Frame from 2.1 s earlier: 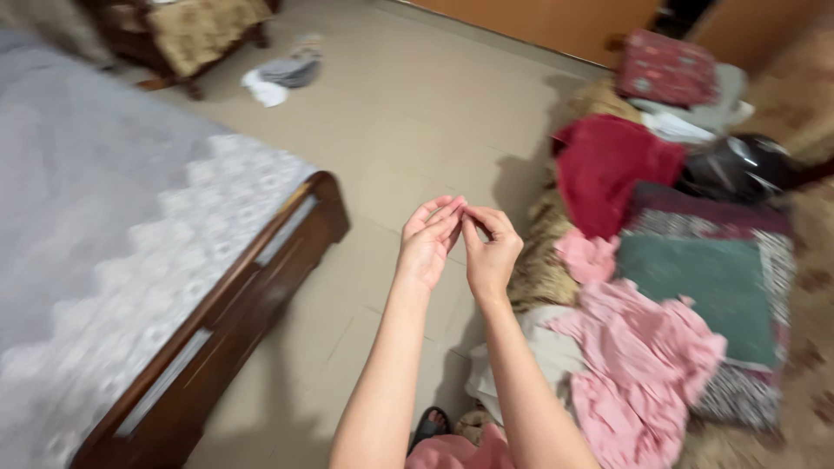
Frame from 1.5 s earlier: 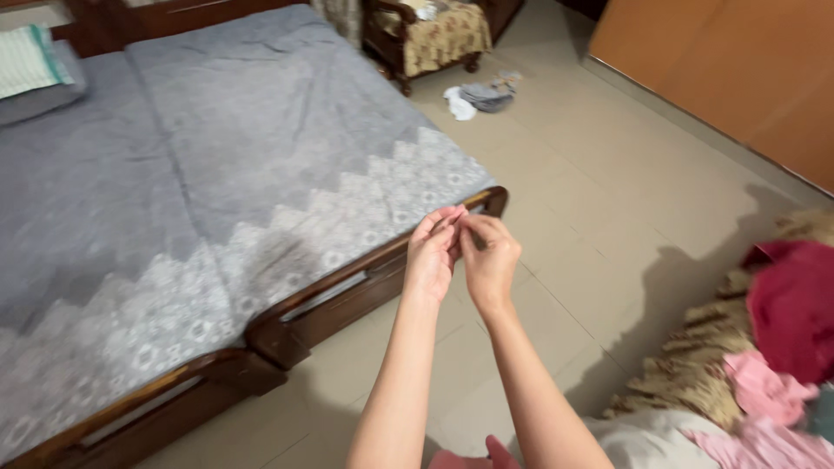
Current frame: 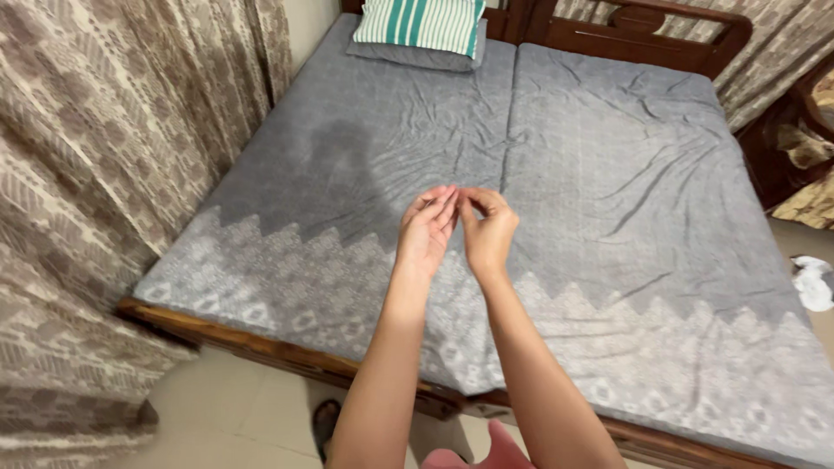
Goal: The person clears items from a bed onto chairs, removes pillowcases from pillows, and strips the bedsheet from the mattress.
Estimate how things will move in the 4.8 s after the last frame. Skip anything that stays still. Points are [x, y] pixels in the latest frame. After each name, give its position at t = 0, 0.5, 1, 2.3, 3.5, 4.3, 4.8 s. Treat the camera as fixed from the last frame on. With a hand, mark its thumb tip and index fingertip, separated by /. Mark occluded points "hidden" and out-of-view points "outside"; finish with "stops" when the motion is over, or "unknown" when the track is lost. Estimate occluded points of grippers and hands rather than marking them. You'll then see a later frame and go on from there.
green and white striped pillow: [418, 22] [418, 22] [418, 22] [418, 22] [418, 22] [418, 22] [387, 22]
left hand: [439, 199]/[440, 189] [383, 168]/[373, 152] [365, 141]/[358, 132] [395, 174]/[365, 149] [422, 121]/[418, 109] [405, 123]/[398, 109] [400, 144]/[395, 129]
right hand: [463, 197]/[464, 192] [444, 158]/[447, 155] [459, 134]/[459, 133] [430, 132]/[446, 124] [435, 152]/[450, 142] [414, 117]/[421, 106] [424, 78]/[419, 86]

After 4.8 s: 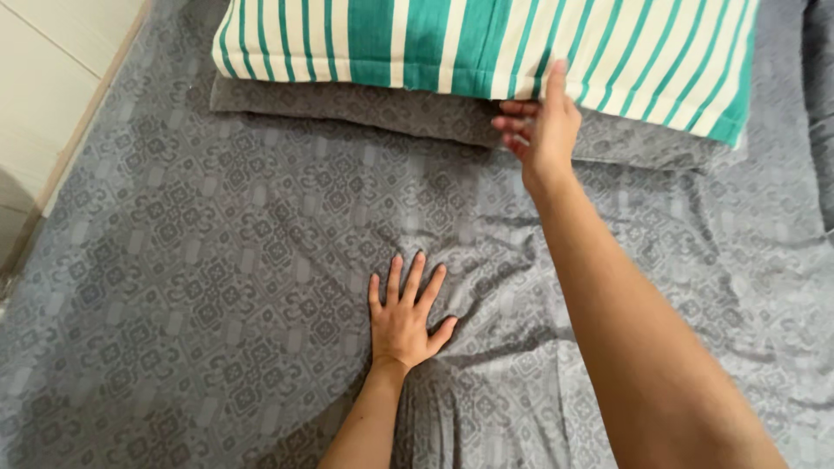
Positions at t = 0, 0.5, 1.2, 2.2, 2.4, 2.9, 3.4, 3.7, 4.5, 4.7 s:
green and white striped pillow: [482, 42] [497, 97] [587, 110] [495, 231] [474, 295] stops
gray patterned pillowcase: [469, 120] [469, 120] [469, 120] [469, 120] [469, 120] [469, 120] [556, 4] [566, 9] [521, 33] [535, 32]
left hand: [452, 316]/[443, 264] [448, 233]/[429, 172] [469, 212]/[487, 185] [502, 148]/[483, 85] [505, 136]/[491, 79] [497, 174]/[482, 99] [507, 215]/[487, 146] [502, 178]/[488, 108] [493, 123]/[472, 76] [471, 191]/[444, 147]
right hand: [566, 77]/[541, 93] [499, 209]/[502, 235] [490, 232]/[492, 255] [535, 142]/[580, 109] [532, 121]/[572, 93] [502, 107]/[544, 67] [571, 70]/[564, 98] [568, 77]/[559, 112] [549, 88]/[553, 107] [556, 57]/[563, 72]

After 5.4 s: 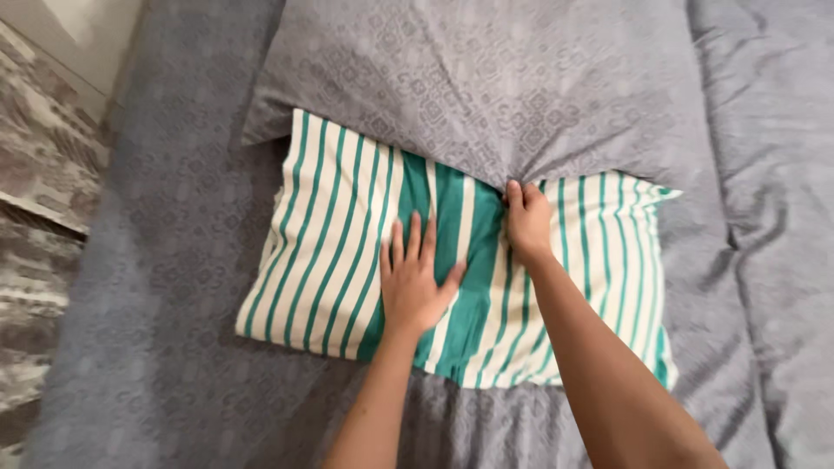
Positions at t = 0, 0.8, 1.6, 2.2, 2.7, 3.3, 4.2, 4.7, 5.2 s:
green and white striped pillow: [463, 267] [466, 290] [491, 330] hidden hidden hidden hidden hidden outside
gray patterned pillowcase: [482, 78] [477, 100] [485, 111] outside outside stops
left hand: [464, 263]/[431, 214] [437, 325]/[420, 260] [430, 313]/[435, 295] outside outside outside outside outside outside
right hand: [514, 180]/[512, 199] [508, 223]/[505, 244] [555, 211]/[537, 229] outside outside outside outside outside outside

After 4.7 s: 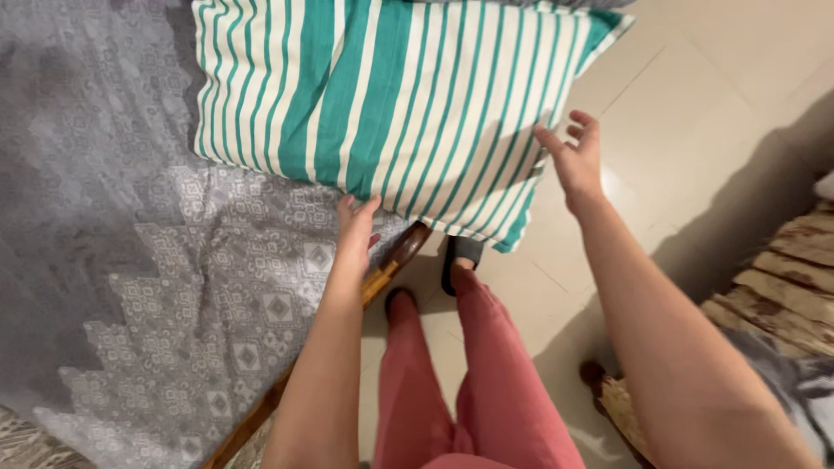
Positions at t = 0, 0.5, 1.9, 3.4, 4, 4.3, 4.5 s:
green and white striped pillow: [384, 104] [414, 90] outside outside outside hidden hidden
left hand: [377, 198]/[350, 193] [389, 157]/[386, 167] outside outside outside outside outside
right hand: [542, 124]/[579, 108] [522, 97]/[551, 77] outside outside outside outside outside

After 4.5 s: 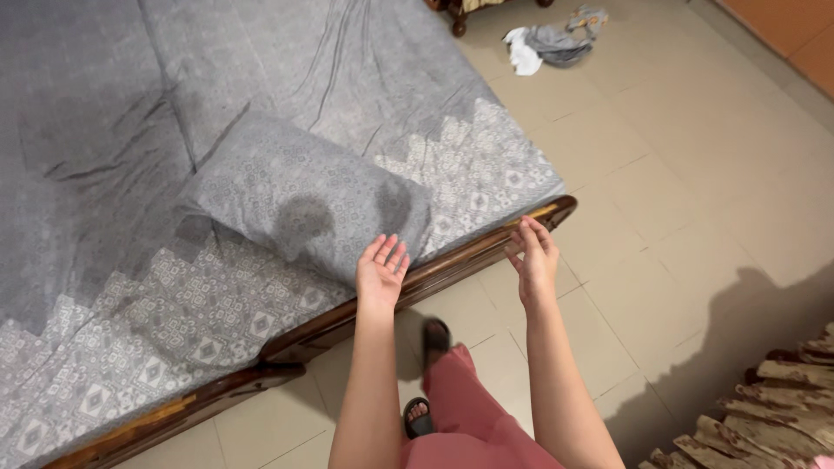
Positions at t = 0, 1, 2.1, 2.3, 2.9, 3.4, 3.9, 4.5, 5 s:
gray patterned pillowcase: [306, 198] [328, 201] [289, 100] [289, 106] [284, 109] [295, 116] [272, 105] [175, 127] [202, 128]
maroon, black and white patterned pillow: hidden hidden [270, 1] outside [276, 17] [277, 31] [240, 12] [82, 26] [91, 74]
left hand: [377, 241]/[383, 236] [398, 253]/[393, 241] [262, 73]/[248, 23] [257, 73]/[226, 9] [245, 80]/[229, 22] [235, 94]/[233, 49] [207, 63]/[185, 27] [46, 81]/[23, 65] [95, 115]/[73, 107]
right hand: [526, 224]/[521, 218] [414, 284]/[428, 291] [309, 64]/[292, 49] [301, 49]/[275, 30] [286, 67]/[261, 27] [302, 71]/[281, 44] [286, 34]/[287, 8] [159, 15]/[146, 6] [91, 84]/[69, 64]

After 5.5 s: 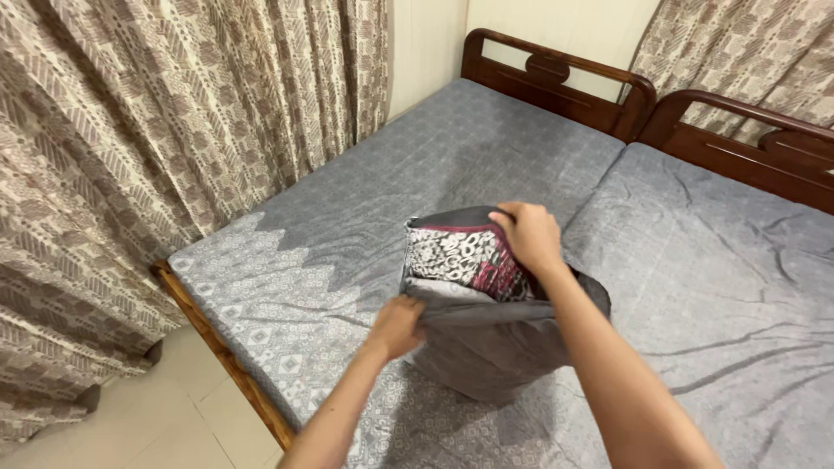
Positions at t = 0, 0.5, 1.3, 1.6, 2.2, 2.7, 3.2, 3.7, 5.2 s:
gray patterned pillowcase: [493, 341] [500, 335] [449, 323] [443, 338] [441, 350] [418, 381] [451, 382] [472, 371] [399, 292]
maroon, black and white patterned pillow: [467, 257] [478, 266] [378, 236] [412, 246] [387, 268] [390, 288] [452, 279] [520, 284] [524, 414]
left hand: [423, 333]/[424, 306] [478, 267]/[464, 237] [468, 253]/[484, 239] [425, 216]/[440, 212] [352, 216]/[357, 216] [352, 230]/[357, 230] [403, 242]/[377, 223] [421, 288]/[421, 264] [492, 292]/[480, 260]
right hand: [492, 212]/[499, 208] [496, 253]/[500, 236] [467, 265]/[495, 257] [463, 304]/[475, 296] [461, 291]/[467, 280] [467, 347]/[458, 317] [495, 277]/[509, 259] [602, 304]/[662, 260] [476, 311]/[487, 301]

